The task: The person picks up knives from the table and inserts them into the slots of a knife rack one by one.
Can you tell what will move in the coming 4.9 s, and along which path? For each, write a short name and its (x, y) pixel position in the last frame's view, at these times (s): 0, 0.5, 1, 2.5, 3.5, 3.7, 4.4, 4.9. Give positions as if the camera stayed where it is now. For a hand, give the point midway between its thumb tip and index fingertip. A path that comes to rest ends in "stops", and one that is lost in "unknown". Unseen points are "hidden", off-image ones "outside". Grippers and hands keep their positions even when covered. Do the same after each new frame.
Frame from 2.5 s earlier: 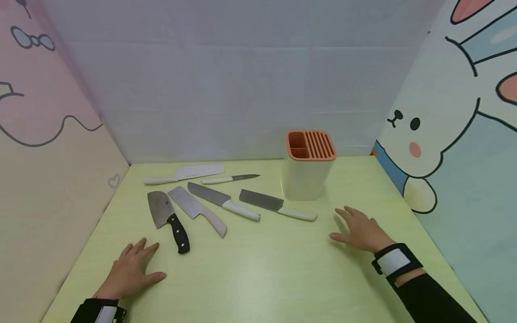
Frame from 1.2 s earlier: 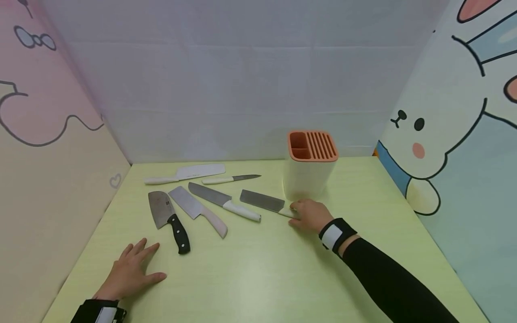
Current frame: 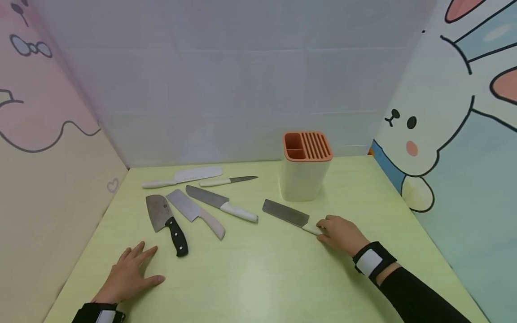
cream-handled rectangular knife: (301, 220) (314, 225) (314, 225) (322, 235) (302, 230) (307, 229) (323, 231) (335, 210)
right hand: (317, 233) (329, 239) (329, 240) (335, 255) (315, 241) (318, 236) (332, 224) (342, 215)

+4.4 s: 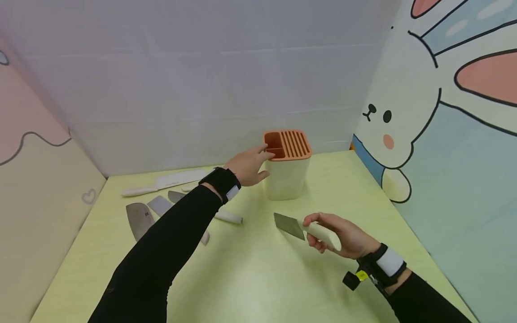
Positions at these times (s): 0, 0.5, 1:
cream-handled rectangular knife: (302, 230) (313, 208) (338, 192)
right hand: (311, 222) (320, 212) (338, 181)

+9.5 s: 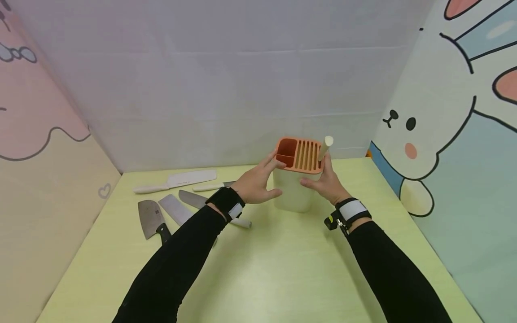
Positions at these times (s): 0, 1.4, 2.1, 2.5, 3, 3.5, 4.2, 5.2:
black-handled cleaver: (157, 227) (157, 227) (157, 227) (156, 227) (153, 236) (154, 250) (153, 250) (167, 253)
left hand: (282, 180) (193, 233) (190, 248) (177, 251) (177, 258) (184, 273) (177, 266) (194, 271)

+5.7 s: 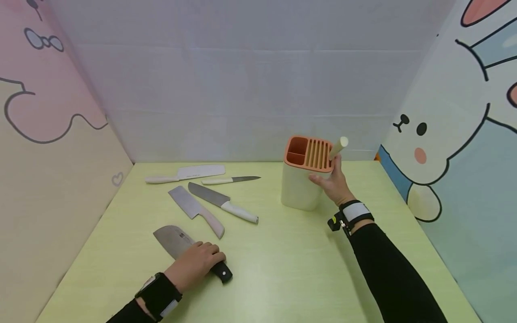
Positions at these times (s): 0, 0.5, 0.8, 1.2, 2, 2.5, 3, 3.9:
black-handled cleaver: (189, 249) (204, 252) (218, 252) (219, 244) (230, 230) (244, 224) (248, 208) (263, 138)
left hand: (217, 264) (234, 268) (246, 273) (247, 266) (249, 256) (255, 253) (257, 239) (269, 142)

